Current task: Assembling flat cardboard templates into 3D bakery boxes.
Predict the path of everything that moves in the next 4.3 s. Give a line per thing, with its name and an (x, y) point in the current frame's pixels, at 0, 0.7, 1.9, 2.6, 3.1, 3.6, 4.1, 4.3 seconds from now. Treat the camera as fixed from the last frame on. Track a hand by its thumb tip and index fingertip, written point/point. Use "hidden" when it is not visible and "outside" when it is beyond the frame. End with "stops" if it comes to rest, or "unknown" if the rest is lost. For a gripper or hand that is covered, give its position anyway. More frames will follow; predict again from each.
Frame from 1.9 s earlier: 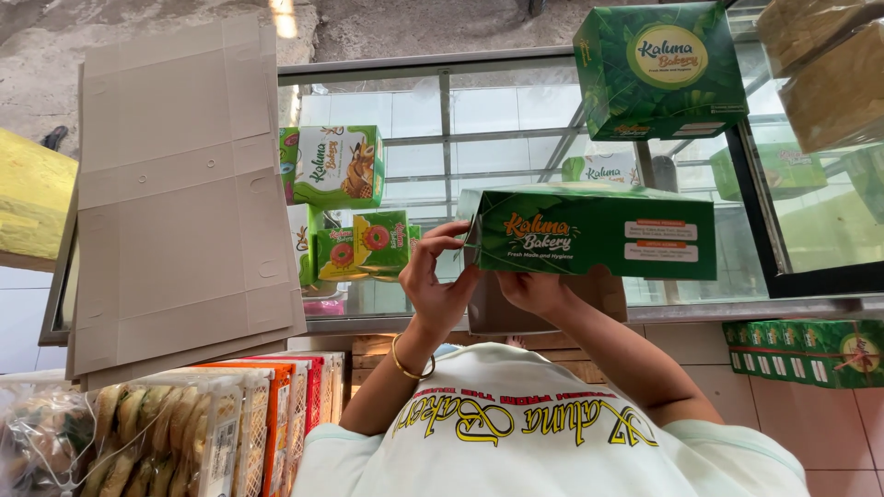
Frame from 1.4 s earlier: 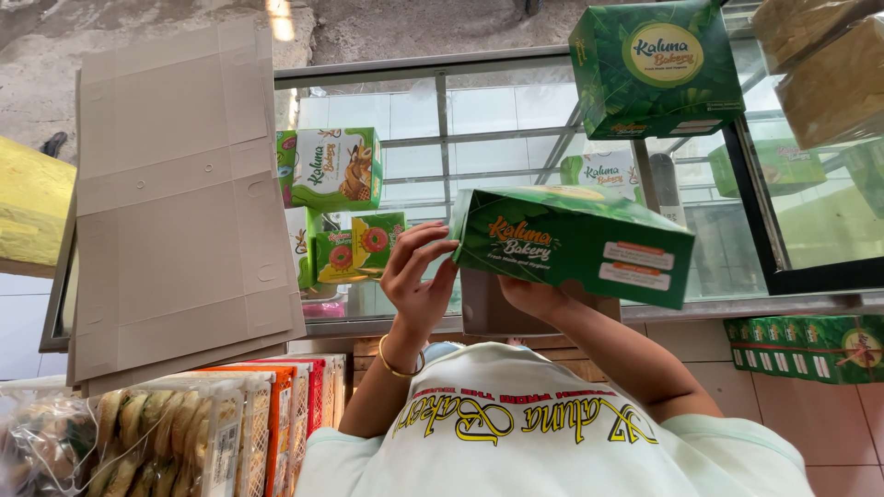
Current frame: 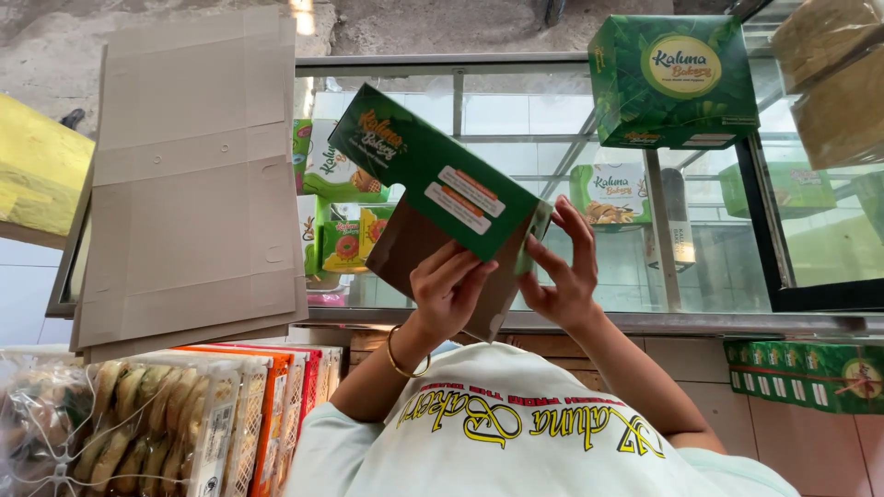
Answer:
green Kaluna Bakery cardboard box: (439, 200) (452, 220) (454, 229) (499, 217) (479, 205) (502, 227) stops
left hand: (496, 262)/(489, 251) (523, 272)/(521, 259) (552, 261)/(556, 231) (469, 292)/(474, 265) (411, 254)/(410, 234) (395, 262)/(413, 232) (388, 258)/(414, 244) (390, 258)/(404, 234)
right hand: (514, 262)/(527, 238) (559, 256)/(563, 247) (566, 253)/(570, 244) (564, 205)/(607, 190) (538, 223)/(556, 159) (567, 242)/(571, 180) (561, 244)/(569, 185) (565, 221)/(574, 168)

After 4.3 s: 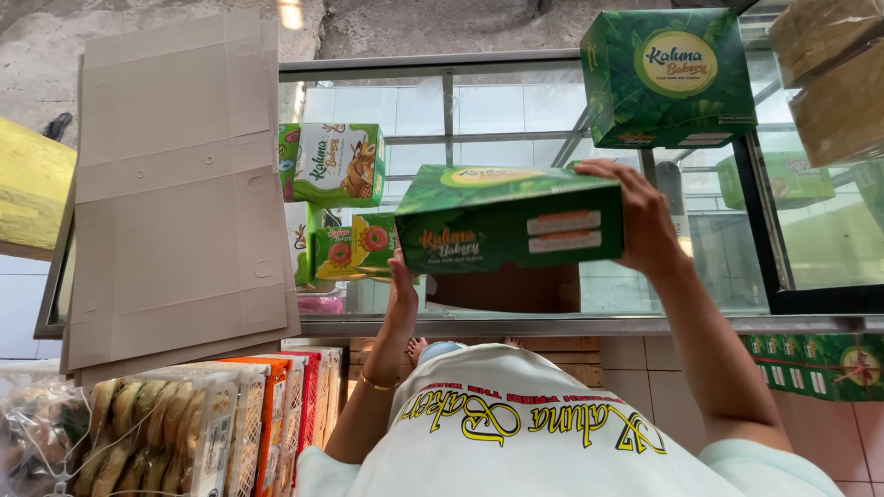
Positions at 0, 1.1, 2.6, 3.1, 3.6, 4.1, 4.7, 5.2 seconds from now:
green Kaluna Bakery cardboard box: (506, 232) (517, 217) (496, 236) (495, 234) (498, 231) (501, 223) stops
left hand: (391, 262)/(404, 236) (407, 239)/(427, 211) (426, 250)/(421, 231) (483, 243)/(438, 191) (490, 252)/(456, 202) (457, 188)/(399, 159) (455, 184)/(423, 156) (443, 188)/(386, 166)
right hand: (571, 222)/(579, 168) (571, 192)/(577, 160) (576, 229)/(563, 214) (526, 246)/(541, 199) (512, 255)/(530, 207) (546, 194)/(582, 150) (532, 190)/(565, 152) (560, 188)/(581, 157)

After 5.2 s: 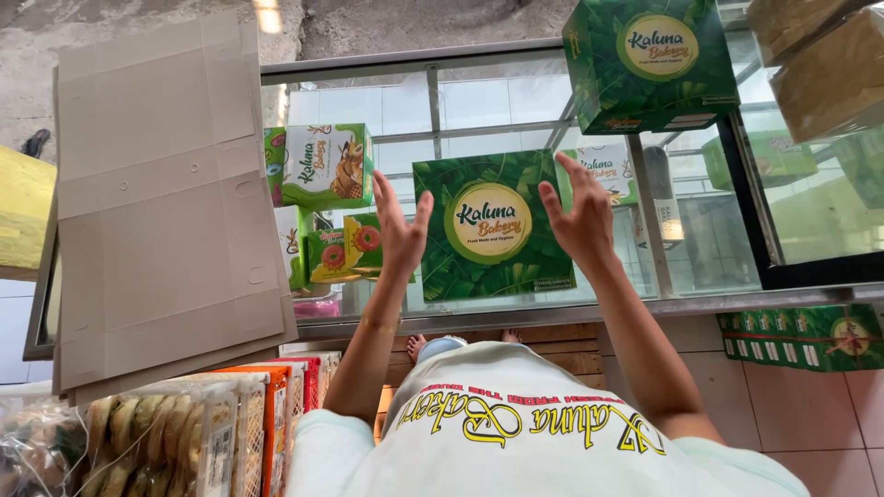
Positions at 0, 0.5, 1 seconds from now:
left hand: (427, 189)/(368, 169) (466, 259)/(408, 222) (458, 257)/(405, 222)
right hand: (544, 183)/(565, 150) (512, 245)/(546, 199) (534, 238)/(566, 195)

